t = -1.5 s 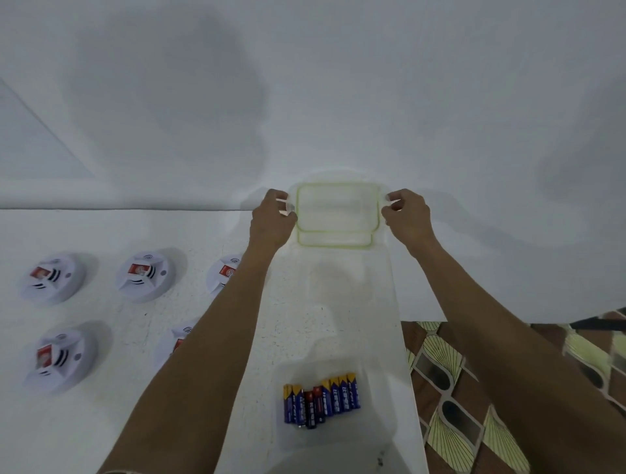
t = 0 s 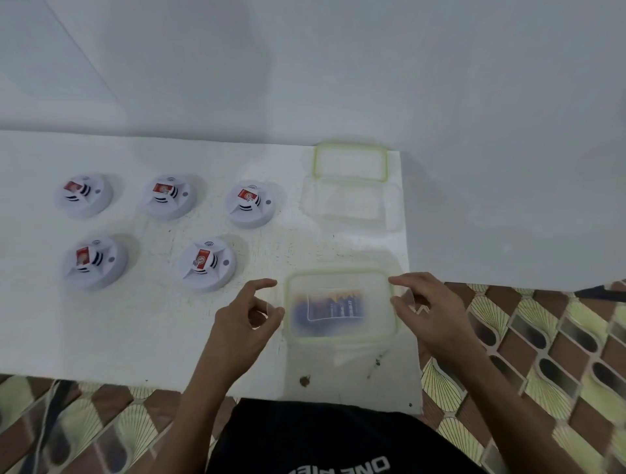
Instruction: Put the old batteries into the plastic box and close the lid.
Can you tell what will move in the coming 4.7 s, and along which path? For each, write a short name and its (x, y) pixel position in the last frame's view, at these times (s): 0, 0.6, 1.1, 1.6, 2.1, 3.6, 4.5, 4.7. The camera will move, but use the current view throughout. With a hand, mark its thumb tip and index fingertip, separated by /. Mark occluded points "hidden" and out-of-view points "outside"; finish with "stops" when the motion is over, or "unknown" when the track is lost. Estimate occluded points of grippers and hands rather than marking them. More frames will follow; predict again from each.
small clear lid with green rim: (350, 162) (350, 162) (350, 162) (350, 162) (350, 162) (353, 139) (357, 197) (358, 201)
left hand: (281, 310)/(277, 285) (295, 307)/(286, 284) (300, 309)/(282, 268) (323, 354)/(322, 266) (327, 355)/(325, 268) (301, 138)/(303, 127) (311, 190)/(311, 180) (314, 202)/(315, 190)
right hand: (395, 300)/(389, 281) (393, 299)/(388, 278) (378, 312)/(382, 274) (362, 351)/(343, 275) (358, 353)/(342, 277) (405, 143)/(397, 131) (410, 199)/(402, 192) (404, 213)/(395, 205)

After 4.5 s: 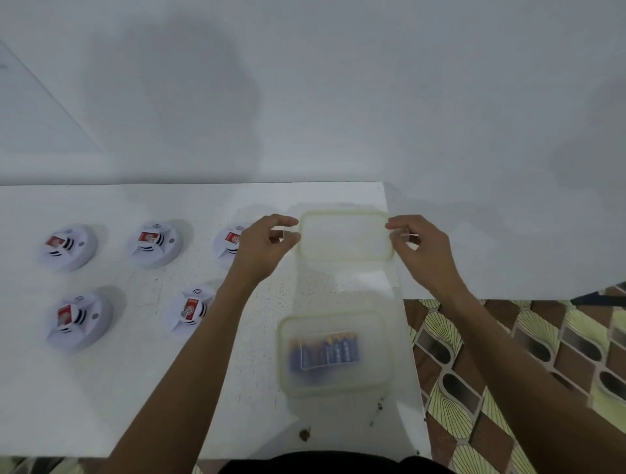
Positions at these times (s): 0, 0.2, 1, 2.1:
left hand: (298, 232)/(297, 222) (302, 242)/(302, 230) (310, 244)/(307, 220) (333, 269)/(329, 213)
right hand: (396, 233)/(388, 227) (392, 247)/(383, 240) (382, 252)/(377, 236) (361, 273)/(346, 214)

